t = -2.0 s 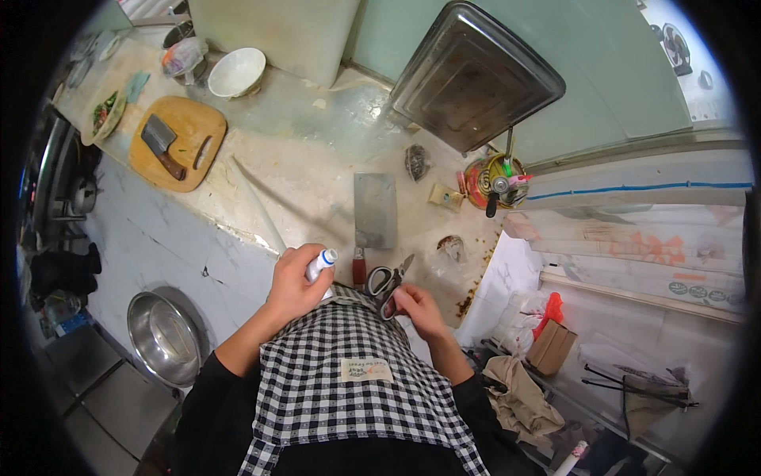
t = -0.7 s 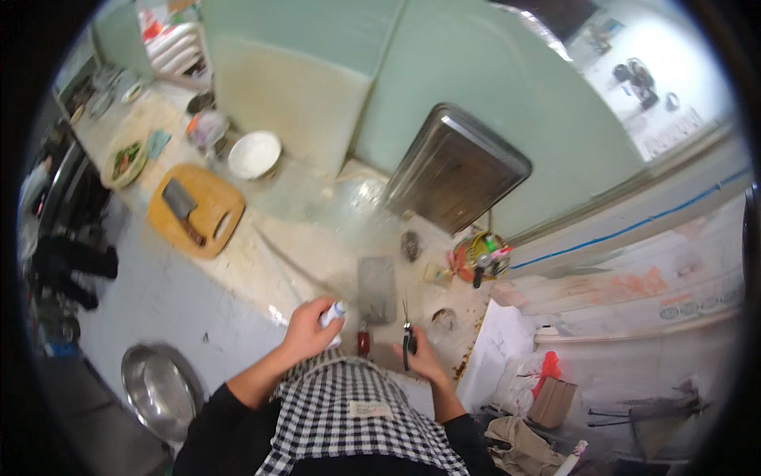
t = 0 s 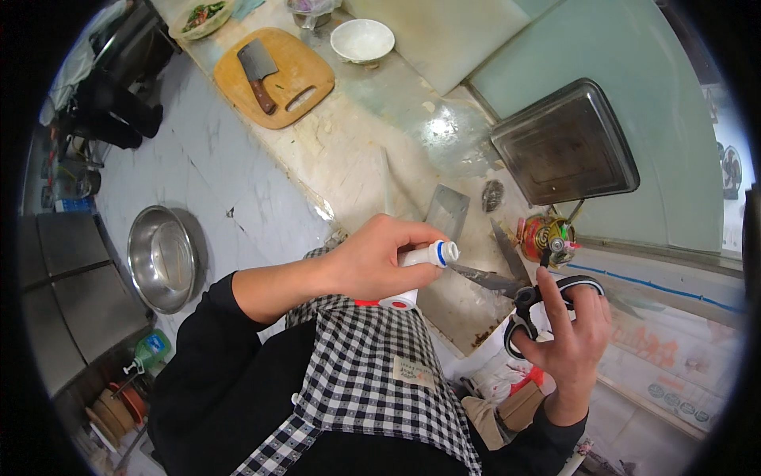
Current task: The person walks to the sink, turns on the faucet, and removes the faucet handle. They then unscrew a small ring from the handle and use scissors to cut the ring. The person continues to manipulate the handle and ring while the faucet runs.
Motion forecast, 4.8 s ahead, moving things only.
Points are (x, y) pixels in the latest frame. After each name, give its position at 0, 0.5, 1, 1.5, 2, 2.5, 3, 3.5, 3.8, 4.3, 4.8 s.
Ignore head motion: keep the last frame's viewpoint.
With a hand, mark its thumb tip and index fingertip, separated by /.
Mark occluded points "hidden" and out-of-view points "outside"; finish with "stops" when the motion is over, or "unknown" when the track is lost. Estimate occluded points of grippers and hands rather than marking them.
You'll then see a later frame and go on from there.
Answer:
white plastic faucet with red handle and long spout: (410, 267) (417, 264) (412, 278) (415, 284) (420, 276) (421, 276) (414, 289) (412, 284) (411, 283) (409, 284) (387, 292)
small blue ring: (441, 253) (448, 247) (447, 271) (455, 275) (454, 266) (451, 264) (443, 280) (440, 273) (438, 272) (444, 258) (422, 271)
scissors with black and white handles: (529, 293) (540, 294) (532, 292) (516, 293) (529, 293) (528, 298) (507, 300) (492, 300) (478, 301) (450, 305) (442, 311)
left hand: (432, 272)/(445, 257) (439, 267)/(452, 249) (435, 287)/(444, 276) (442, 296)/(451, 288) (445, 288)/(455, 275) (444, 281)/(444, 273) (435, 294)/(427, 293) (433, 289)/(425, 286) (430, 288)/(426, 283) (440, 266)/(430, 277) (418, 279)/(424, 274)
right hand: (532, 326)/(543, 270) (547, 316)/(558, 270) (534, 317)/(543, 265) (521, 318)/(526, 268) (527, 317)/(541, 271) (538, 323)/(545, 276) (514, 329)/(515, 279) (491, 330)/(498, 281) (472, 332)/(483, 284) (436, 339)/(441, 292) (431, 336)/(438, 295)

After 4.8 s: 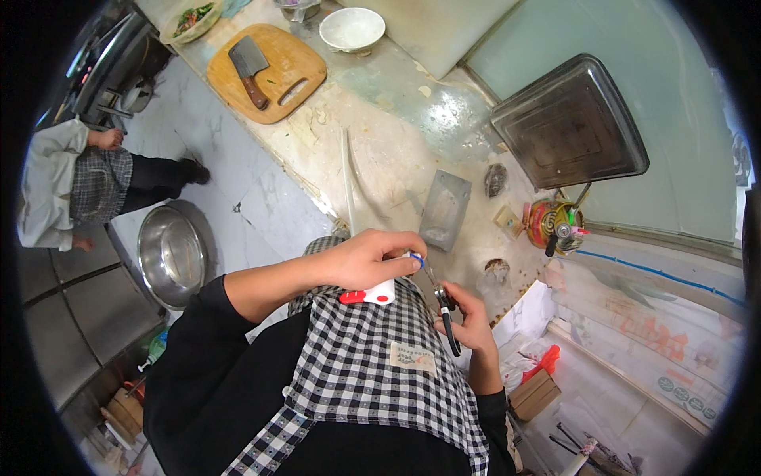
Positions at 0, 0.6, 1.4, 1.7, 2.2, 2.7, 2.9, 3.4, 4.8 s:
white plastic faucet with red handle and long spout: (383, 281) (353, 288) (401, 260) (397, 271) (379, 277) (334, 246) (303, 251) (260, 334) (176, 378)
small blue ring: (417, 258) (387, 265) (411, 244) (419, 236) (418, 248) (420, 218) (389, 202) (257, 282) (161, 368)
scissors with black and white handles: (442, 299) (471, 275) (481, 249) stops
left hand: (414, 267)/(420, 261) (387, 274)/(395, 272) (425, 228)/(429, 229) (423, 246)/(423, 246) (418, 252)/(421, 252) (350, 184)/(379, 217) (304, 181)/(341, 220) (252, 297)/(259, 291) (161, 376)/(165, 372)
right hand: (432, 325)/(438, 282) (460, 295)/(475, 271) (429, 237)/(437, 226) (432, 246)/(435, 239) (426, 258)/(426, 254) (430, 219)/(429, 219) (402, 202)/(398, 204) (269, 267)/(264, 271) (162, 363)/(163, 364)

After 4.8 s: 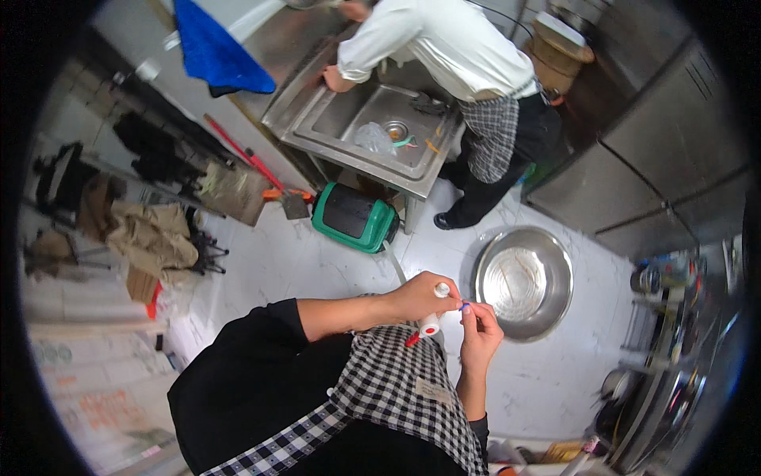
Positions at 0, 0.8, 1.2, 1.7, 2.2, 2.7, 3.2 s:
white plastic faucet with red handle and long spout: (432, 317) (407, 167) (368, 84) (365, 76) (354, 85) (363, 102) (340, 94)
small blue ring: (464, 307) (474, 198) (437, 137) hidden hidden hidden hidden
left hand: (459, 305)/(456, 306) (415, 151)/(412, 142) (373, 71)/(373, 69) (327, 50)/(342, 46) (329, 70)/(335, 64) (308, 94)/(307, 98) (309, 91)/(315, 103)
right hand: (465, 309)/(465, 305) (475, 195)/(476, 188) (440, 132)/(435, 131) (382, 116)/(386, 106) (353, 113)/(361, 106) (365, 118)/(365, 107) (346, 116)/(354, 110)

